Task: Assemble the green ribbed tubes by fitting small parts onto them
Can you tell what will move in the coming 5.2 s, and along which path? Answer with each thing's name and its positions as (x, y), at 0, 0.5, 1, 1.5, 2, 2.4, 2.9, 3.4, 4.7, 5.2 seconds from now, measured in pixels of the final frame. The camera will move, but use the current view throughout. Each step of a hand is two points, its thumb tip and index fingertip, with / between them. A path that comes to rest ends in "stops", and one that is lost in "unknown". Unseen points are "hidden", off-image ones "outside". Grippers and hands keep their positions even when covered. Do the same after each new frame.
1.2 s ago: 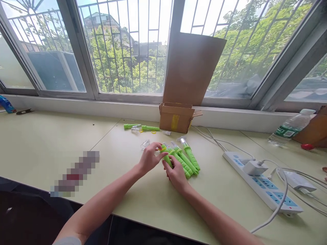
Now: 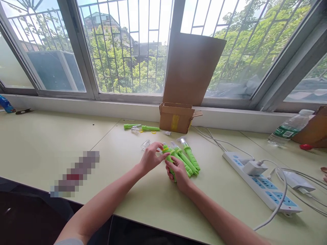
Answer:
right hand: (166, 161)/(168, 164) (163, 161)/(164, 163) (164, 161)/(168, 165) (167, 159)/(167, 163) (165, 159)/(164, 159) (166, 158)/(167, 166) (168, 158)/(168, 166) (165, 160)/(165, 160) (165, 159)/(164, 161) (166, 159)/(168, 166)

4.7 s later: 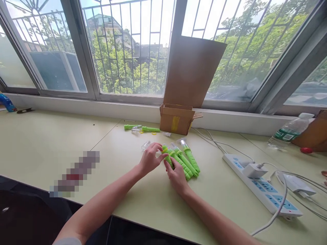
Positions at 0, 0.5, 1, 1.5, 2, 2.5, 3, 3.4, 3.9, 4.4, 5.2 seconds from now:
right hand: (165, 160)/(163, 162) (166, 160)/(168, 167) (165, 159)/(165, 160) (165, 160)/(165, 165) (167, 159)/(168, 166) (163, 161)/(164, 166) (165, 160)/(168, 167) (166, 159)/(168, 166) (166, 160)/(169, 167) (164, 161)/(166, 162) (167, 160)/(167, 164)

